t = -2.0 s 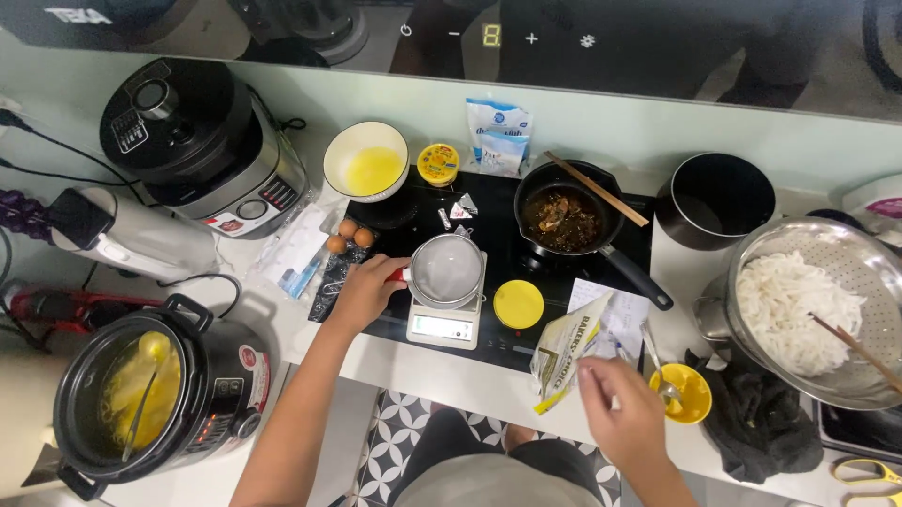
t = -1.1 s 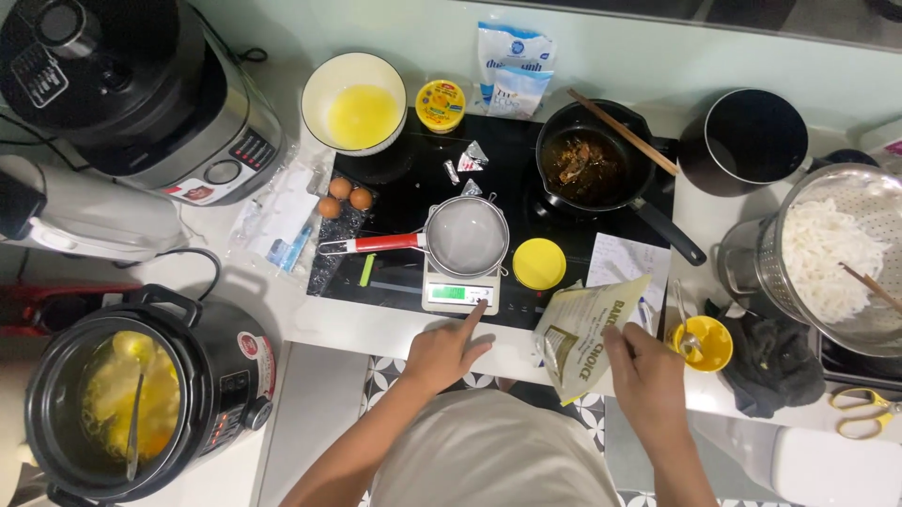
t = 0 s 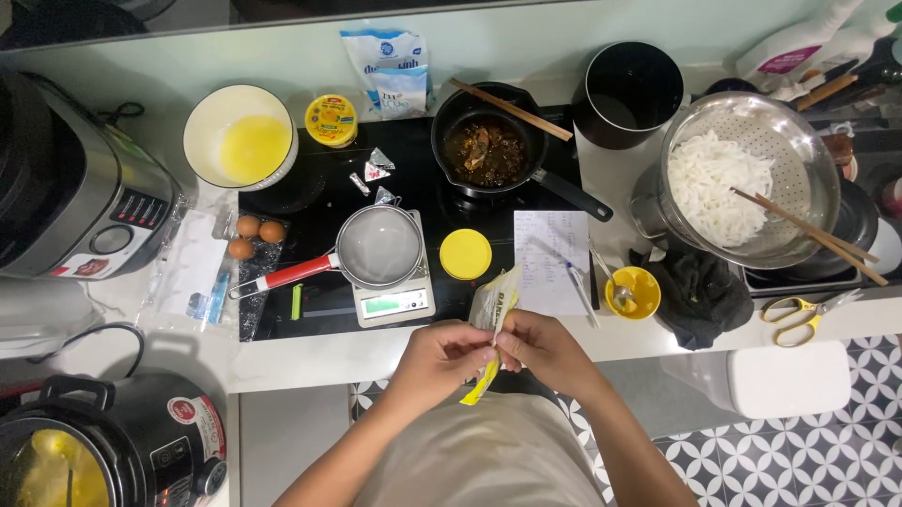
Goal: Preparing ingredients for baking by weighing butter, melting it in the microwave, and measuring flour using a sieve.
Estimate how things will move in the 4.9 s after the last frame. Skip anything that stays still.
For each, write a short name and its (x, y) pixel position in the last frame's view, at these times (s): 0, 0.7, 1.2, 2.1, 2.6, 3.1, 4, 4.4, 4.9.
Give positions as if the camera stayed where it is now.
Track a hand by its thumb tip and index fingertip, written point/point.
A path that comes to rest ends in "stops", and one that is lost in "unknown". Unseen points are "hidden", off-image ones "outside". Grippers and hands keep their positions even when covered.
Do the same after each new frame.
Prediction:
yellow and white flour bag: (492, 324) (495, 322) (492, 322) (491, 323) (496, 324) (498, 319) (533, 304) stops
left hand: (491, 354)/(495, 343) (490, 352)/(499, 344) (489, 347)/(488, 342) (477, 325)/(471, 328) (458, 323)/(448, 327) (439, 327)/(430, 332) (739, 366)/(738, 353) (677, 326)/(684, 315) (611, 334)/(614, 310)
right hand: (500, 335)/(505, 349) (500, 339)/(513, 355) (494, 339)/(500, 353) (508, 338)/(518, 344) (531, 341)/(535, 345) (560, 337)/(566, 344) (690, 346)/(714, 330) (847, 343)/(841, 341) (831, 342)/(825, 339)

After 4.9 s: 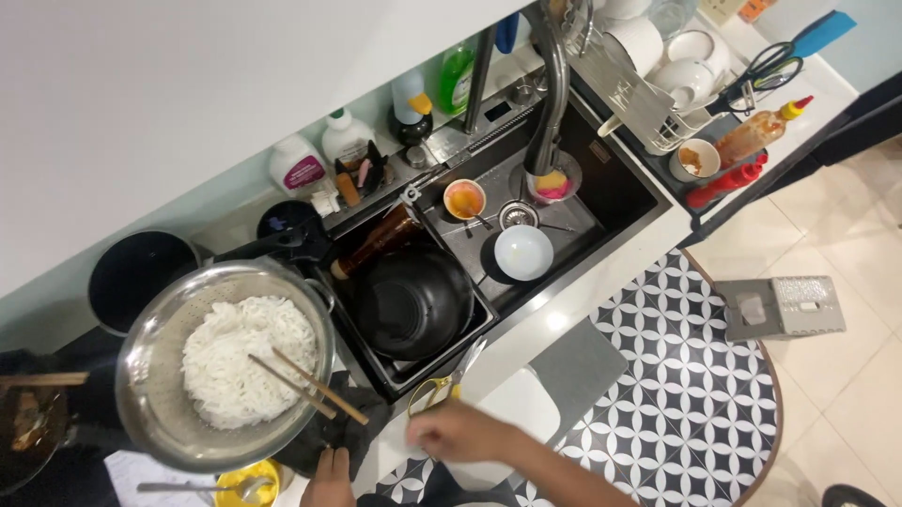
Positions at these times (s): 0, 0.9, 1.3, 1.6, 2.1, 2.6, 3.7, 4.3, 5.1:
left hand: (342, 478)/(342, 447) outside outside outside outside outside outside outside outside
right hand: (424, 445)/(414, 449) outside outside outside outside outside outside outside outside

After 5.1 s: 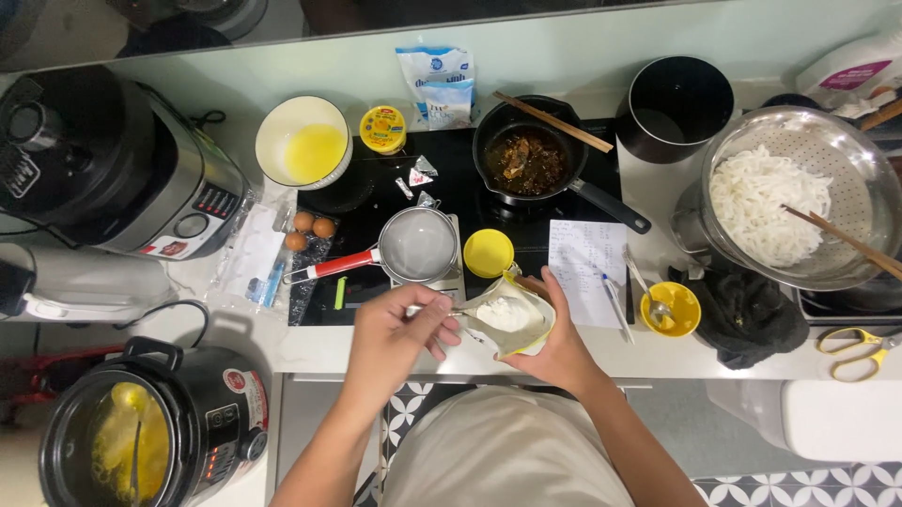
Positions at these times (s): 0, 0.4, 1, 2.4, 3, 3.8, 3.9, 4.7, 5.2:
small metal spoon: (476, 313) (396, 244) (399, 247) (495, 317) (473, 310) (407, 250) (403, 247) (454, 293) hidden
left hand: (442, 303)/(451, 305) (374, 247)/(381, 249) (387, 268)/(387, 254) (490, 313)/(488, 319) (446, 302)/(452, 306) (389, 282)/(397, 257) (389, 282)/(395, 255) (425, 299)/(432, 290) (498, 320)/(498, 310)

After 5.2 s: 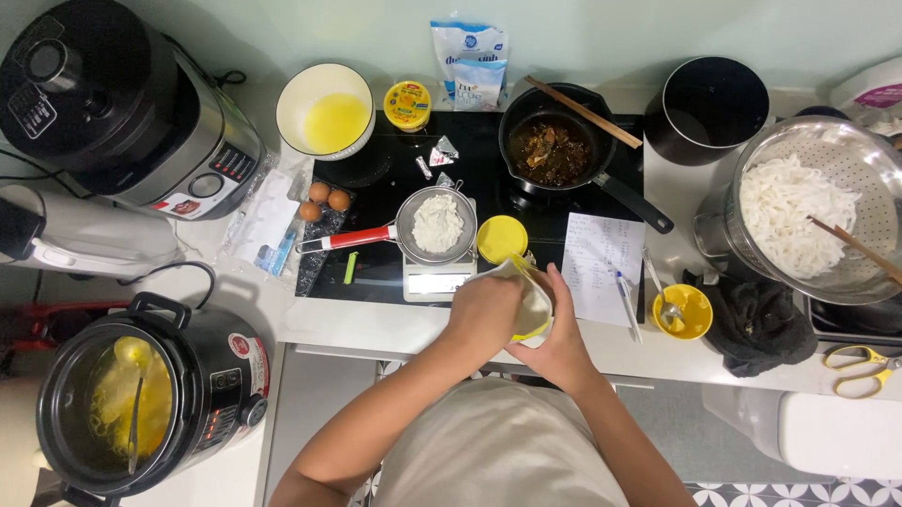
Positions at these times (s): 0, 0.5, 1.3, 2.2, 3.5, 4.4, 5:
yellow and white flour bag: (524, 301) (510, 304) (509, 303) (506, 305) (508, 303) (509, 314) (502, 323)
small metal spoon: hidden hidden (406, 238) (403, 226) (411, 241) (404, 263) (404, 263)
left hand: (513, 309)/(514, 299) (480, 342)/(499, 312) (387, 246)/(386, 240) (369, 240)/(374, 239) (403, 256)/(396, 244) (481, 372)/(472, 366) (450, 358)/(446, 352)
right hand: (499, 344)/(551, 266) (500, 345)/(550, 266) (501, 346)/(551, 268) (492, 361)/(547, 269) (536, 258)/(522, 237) (542, 276)/(542, 275) (555, 293)/(555, 288)

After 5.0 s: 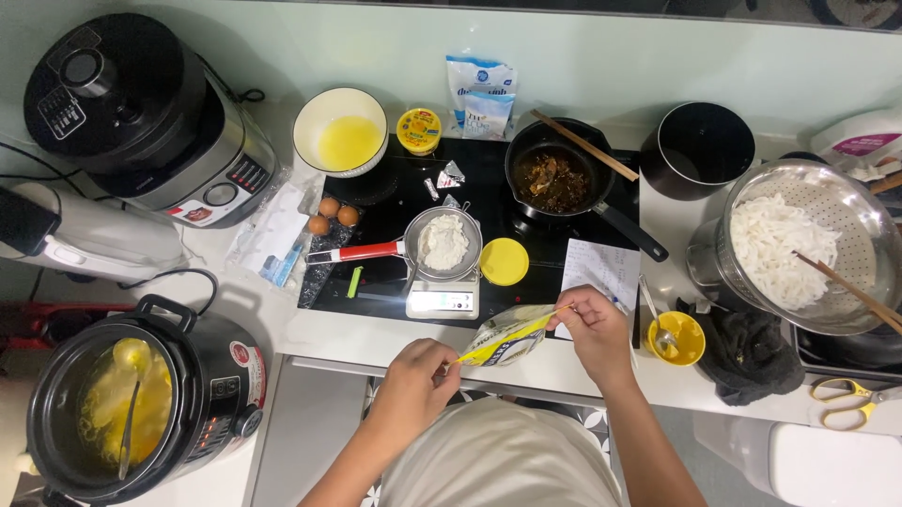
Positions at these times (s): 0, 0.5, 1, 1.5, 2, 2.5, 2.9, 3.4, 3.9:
yellow and white flour bag: (507, 337) (506, 339) (510, 340) (508, 338) (496, 340) (486, 352) (328, 274) (228, 102) hidden
white bowl of melted butter: (341, 132) (341, 132) (341, 132) (341, 132) (341, 132) (341, 132) (341, 132) (346, 146) (351, 162)
left hand: (457, 367)/(453, 361) (468, 369)/(462, 360) (480, 366)/(478, 360) (491, 361)/(491, 355) (490, 354)/(489, 351) (464, 387)/(464, 368) (222, 264)/(208, 247) (208, 19)/(210, 15) (236, 68)/(235, 56)
right hand: (559, 311)/(559, 306) (551, 316)/(554, 312) (537, 324)/(541, 321) (526, 332)/(526, 331) (506, 336)/(505, 337) (505, 343)/(503, 335) (413, 143)/(408, 134) (363, 176)/(369, 176) (372, 174)/(397, 185)

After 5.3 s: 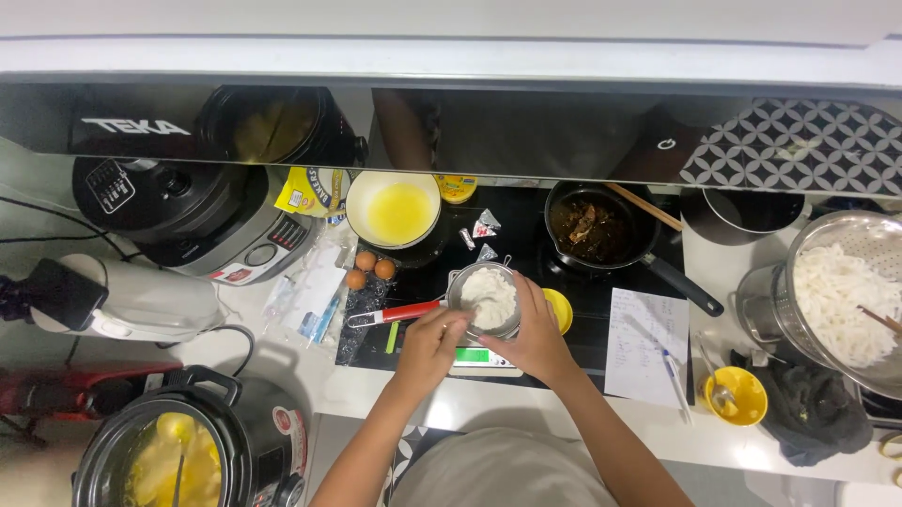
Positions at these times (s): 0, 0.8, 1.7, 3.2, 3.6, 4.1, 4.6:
small metal spoon: (472, 313) (482, 308) (485, 308) (473, 293) (473, 305) (483, 298) (485, 307)
left hand: (467, 324)/(475, 313) (475, 341)/(482, 318) (481, 338)/(487, 322) (450, 292)/(458, 296) (452, 294)/(460, 299) (475, 322)/(480, 309) (475, 334)/(481, 319)

